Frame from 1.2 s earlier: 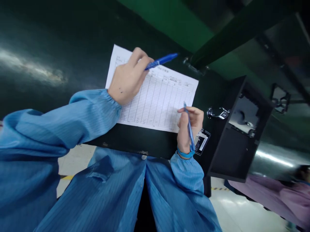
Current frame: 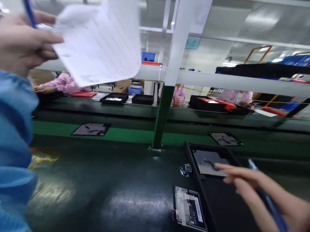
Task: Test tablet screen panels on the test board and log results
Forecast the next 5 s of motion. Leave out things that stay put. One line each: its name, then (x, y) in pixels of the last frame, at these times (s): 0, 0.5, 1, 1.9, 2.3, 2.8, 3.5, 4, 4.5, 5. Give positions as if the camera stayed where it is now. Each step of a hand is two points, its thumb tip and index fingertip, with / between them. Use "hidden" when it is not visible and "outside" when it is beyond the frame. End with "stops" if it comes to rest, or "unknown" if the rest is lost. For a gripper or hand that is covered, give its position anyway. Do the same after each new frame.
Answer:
thick blue marker pen: hidden hidden hidden outside outside outside outside outside outside (199, 224)
slim blue ballpoint pen: (267, 198) (208, 55) hidden hidden hidden hidden hidden hidden hidden hidden
tablet screen panel with flex cable: (212, 162) (212, 162) (212, 162) (212, 162) (212, 162) (210, 166) (148, 184) (139, 202) (142, 197) (140, 184)
right hand: (224, 186)/(216, 175) (206, 57)/(207, 56) (200, 54)/(200, 49) (217, 221)/(218, 208) (211, 227)/(212, 211) outside/(213, 215) (224, 223)/(217, 209) (186, 221)/(181, 213) (154, 210)/(161, 222) (179, 197)/(186, 206)

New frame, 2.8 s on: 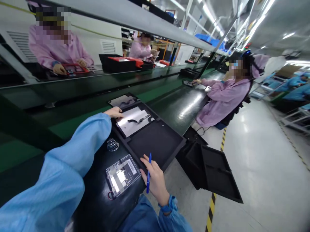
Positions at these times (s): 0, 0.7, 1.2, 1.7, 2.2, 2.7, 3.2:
thick blue marker pen: (149, 173) (152, 164) (128, 188) (108, 213) (127, 181) (113, 150) (92, 221)
tablet screen panel with flex cable: (135, 121) (42, 212) (60, 227) (56, 223) (37, 219) stops
chrome tally counter: (112, 145) (112, 145) (112, 145) (112, 145) (112, 145) (104, 150) (74, 228)
left hand: (130, 119)/(124, 116) outside/(17, 200) (77, 172)/(76, 169) (52, 207)/(50, 188) (34, 200)/(42, 180) (29, 214)/(33, 188) outside/(46, 226)
right hand: (143, 169)/(140, 159) (145, 159)/(140, 153) (118, 188)/(115, 184) (73, 224)/(91, 220) (106, 175)/(117, 175) (100, 159)/(98, 145) (78, 224)/(69, 222)

